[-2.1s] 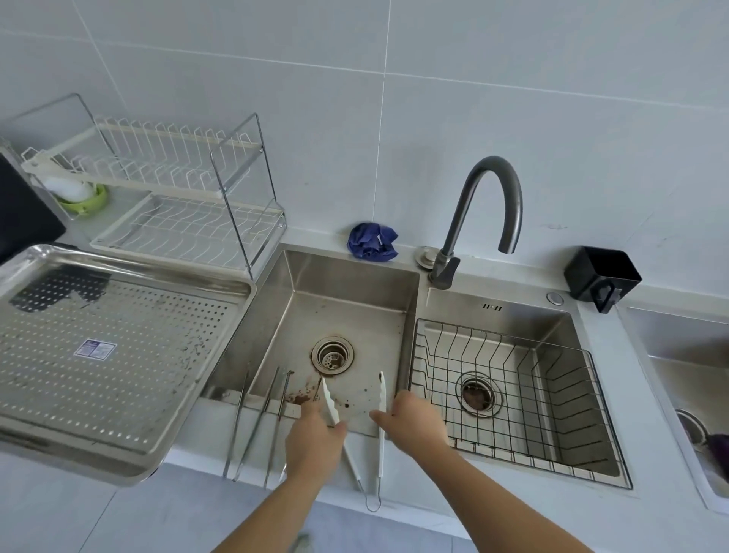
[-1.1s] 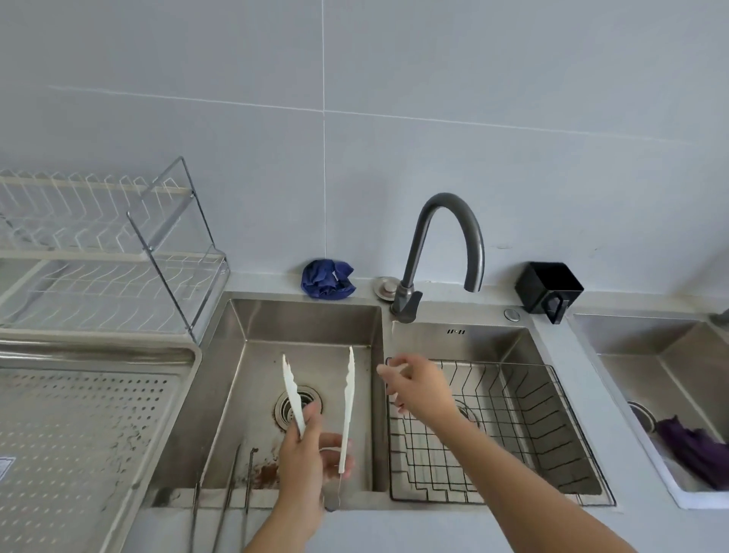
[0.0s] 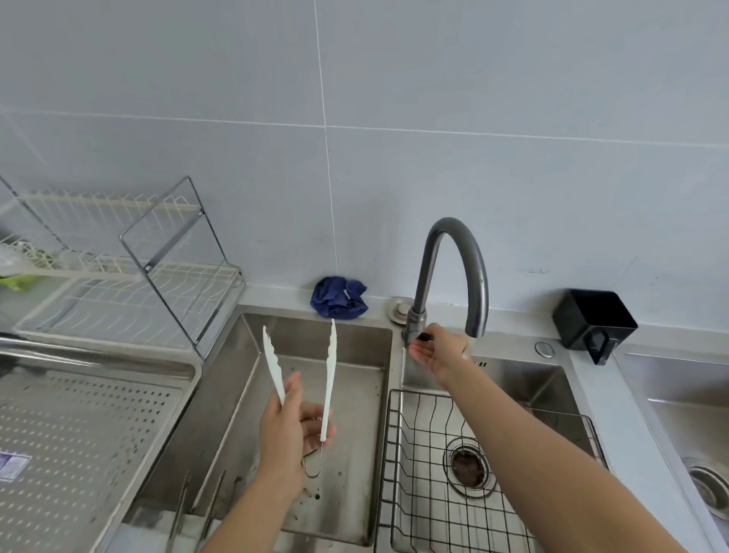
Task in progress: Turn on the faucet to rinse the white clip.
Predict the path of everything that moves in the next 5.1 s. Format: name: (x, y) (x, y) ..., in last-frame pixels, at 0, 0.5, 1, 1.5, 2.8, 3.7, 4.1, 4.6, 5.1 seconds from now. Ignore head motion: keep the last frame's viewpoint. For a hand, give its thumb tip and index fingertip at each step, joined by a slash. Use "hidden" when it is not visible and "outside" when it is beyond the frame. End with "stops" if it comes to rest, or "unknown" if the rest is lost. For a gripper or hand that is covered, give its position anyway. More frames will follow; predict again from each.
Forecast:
white plastic tongs: (305, 393) (316, 409) (312, 409) (323, 415) (325, 413) (324, 417) (341, 420) (393, 410) (399, 403)
left hand: (302, 378)/(305, 375) (312, 401)/(313, 388) (308, 402)/(310, 387) (318, 408)/(322, 391) (319, 406)/(323, 388) (319, 407)/(323, 391) (335, 412)/(335, 393) (390, 428)/(387, 403) (394, 419)/(395, 400)
right hand: (423, 333)/(418, 340) (437, 358)/(427, 361) (425, 328)/(418, 339) (425, 325)/(419, 335) (430, 331)/(422, 335) (430, 332)/(428, 336) (449, 365)/(434, 369) (422, 359)/(410, 384) (432, 380)/(425, 373)

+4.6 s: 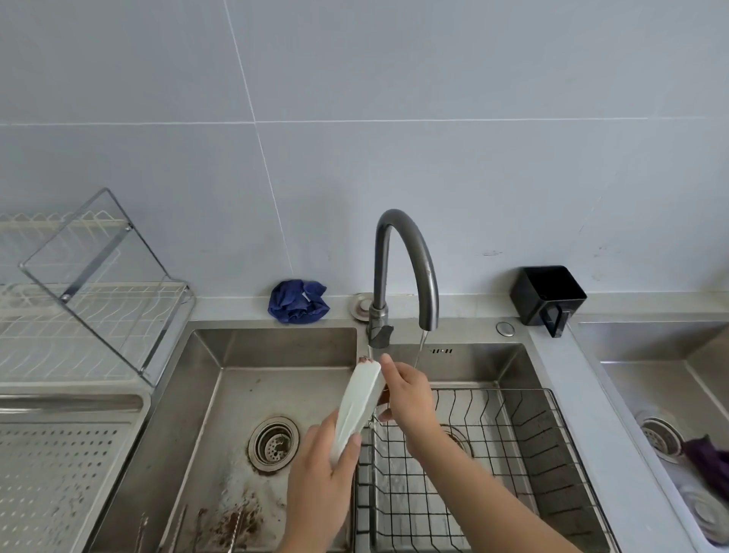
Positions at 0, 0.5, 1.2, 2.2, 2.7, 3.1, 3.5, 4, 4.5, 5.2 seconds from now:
white plastic tongs: (355, 415) (360, 407) (362, 407) (367, 406) (373, 402) (370, 399) (364, 399) (375, 399) (372, 393) (383, 381)
left hand: (354, 434)/(350, 408) (357, 424)/(357, 404) (360, 427)/(360, 412) (366, 427)/(367, 418) (371, 423)/(372, 412) (365, 417)/(367, 412) (363, 420)/(365, 422) (374, 421)/(374, 418) (369, 412)/(371, 413) (380, 396)/(381, 405)
right hand: (382, 356)/(373, 384) (395, 376)/(388, 370) (394, 389)/(385, 387) (394, 385)/(384, 391) (406, 379)/(391, 387) (401, 380)/(390, 375) (395, 388)/(393, 375) (403, 385)/(395, 376) (380, 407)/(391, 377) (399, 375)/(407, 356)

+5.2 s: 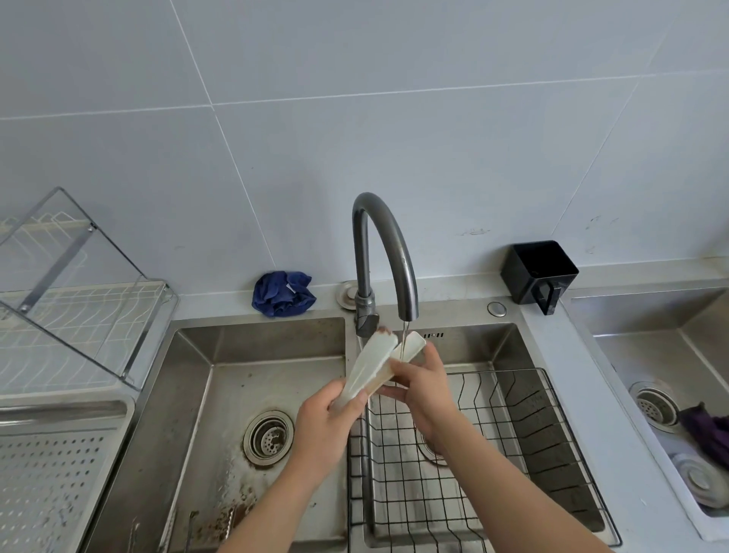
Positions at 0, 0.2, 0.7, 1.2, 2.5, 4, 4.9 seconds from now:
white plastic tongs: (371, 373) (363, 381) (375, 390) (368, 386) (373, 394) (358, 386) (393, 400)
left hand: (367, 389)/(368, 399) (354, 408)/(354, 410) (370, 430)/(372, 417) (358, 417)/(360, 414) (362, 399)/(373, 410) (337, 384)/(353, 397) (389, 410)/(410, 409)
right hand: (388, 365)/(396, 344) (381, 367)/(382, 356) (394, 367)/(395, 351) (391, 372)/(391, 361) (418, 320)/(407, 346) (410, 319)/(388, 334) (412, 342)/(395, 351)

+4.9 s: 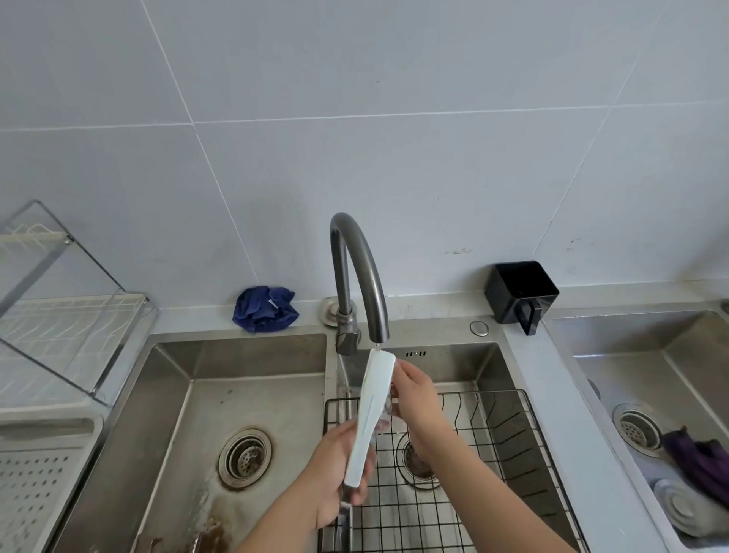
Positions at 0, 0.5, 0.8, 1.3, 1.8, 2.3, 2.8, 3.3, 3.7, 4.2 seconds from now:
white plastic tongs: (368, 422) (347, 425) (336, 427) (340, 424) (341, 424) (336, 414) (335, 419) (340, 405) (342, 402) (355, 364)
left hand: (364, 433)/(385, 432) (370, 479)/(368, 438) (346, 479)/(364, 448) (341, 462)/(359, 434) (339, 461)/(358, 434) (327, 457)/(344, 443) (324, 451)/(345, 438) (329, 429)/(341, 427) (326, 391)/(332, 417) (347, 365)/(355, 375)
right hand: (389, 363)/(371, 371) (363, 373)/(359, 373) (360, 375)/(361, 382) (367, 375)/(359, 360) (375, 368)/(364, 378) (371, 377)/(357, 384) (373, 381)/(364, 394) (357, 406)/(365, 384) (396, 380)/(391, 372) (356, 370)/(356, 380)

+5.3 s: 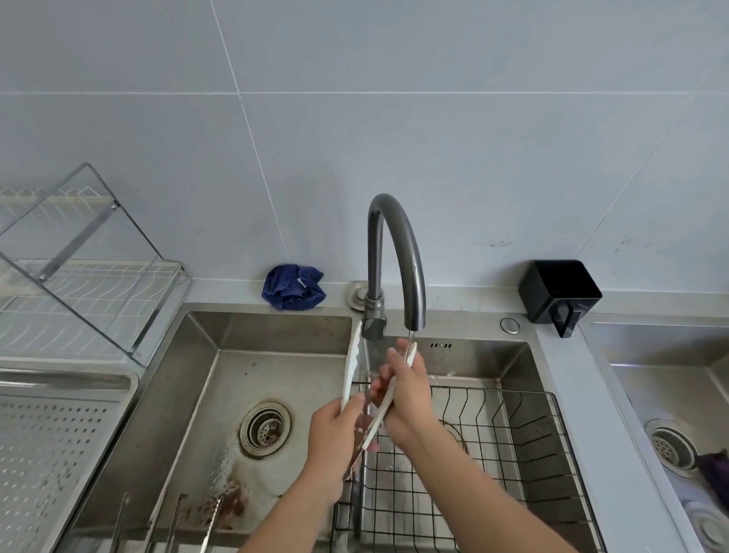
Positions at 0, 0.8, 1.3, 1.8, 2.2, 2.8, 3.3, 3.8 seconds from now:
white plastic tongs: (367, 397) (368, 393) (378, 390) (377, 386) (383, 381) (387, 395) (399, 387) (421, 411)
left hand: (360, 397)/(368, 412) (356, 396)/(372, 427) (367, 386)/(382, 418) (397, 413)/(369, 382) (383, 369)/(406, 397) (369, 368)/(417, 405) (393, 361)/(406, 366) (415, 367)/(428, 384)
right hand: (385, 356)/(385, 355) (377, 349)/(367, 364) (373, 349)/(371, 345) (397, 346)/(397, 368) (382, 314)/(359, 334) (426, 344)/(428, 347) (408, 334)/(406, 338) (433, 347)/(419, 356)

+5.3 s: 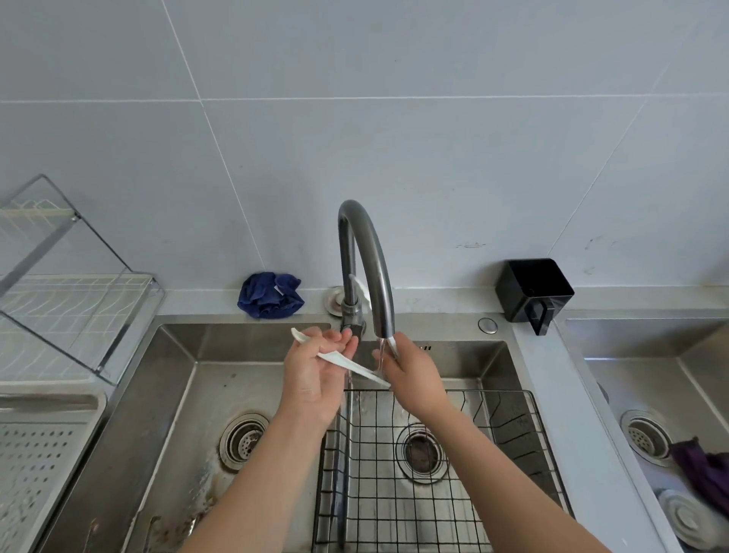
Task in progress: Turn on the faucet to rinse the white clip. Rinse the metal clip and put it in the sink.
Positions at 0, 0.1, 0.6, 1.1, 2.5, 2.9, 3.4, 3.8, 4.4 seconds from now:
white plastic tongs: (357, 348) (349, 346) (335, 359) (385, 370) (405, 407) (452, 461) (460, 493) (466, 498) (466, 498)
left hand: (341, 345)/(323, 339) (332, 352)/(320, 348) (350, 345)/(343, 337) (388, 331)/(384, 332) (343, 419)/(325, 390) (364, 500)/(347, 443) (361, 491)/(343, 440) (262, 524)/(249, 496) outside
right hand: (378, 351)/(378, 355) (365, 351)/(366, 356) (350, 342)/(354, 370) (377, 400)/(387, 399) (391, 442)/(409, 386) (435, 489)/(476, 429) (394, 490)/(410, 450) (385, 504)/(397, 468) (387, 505)/(400, 463)

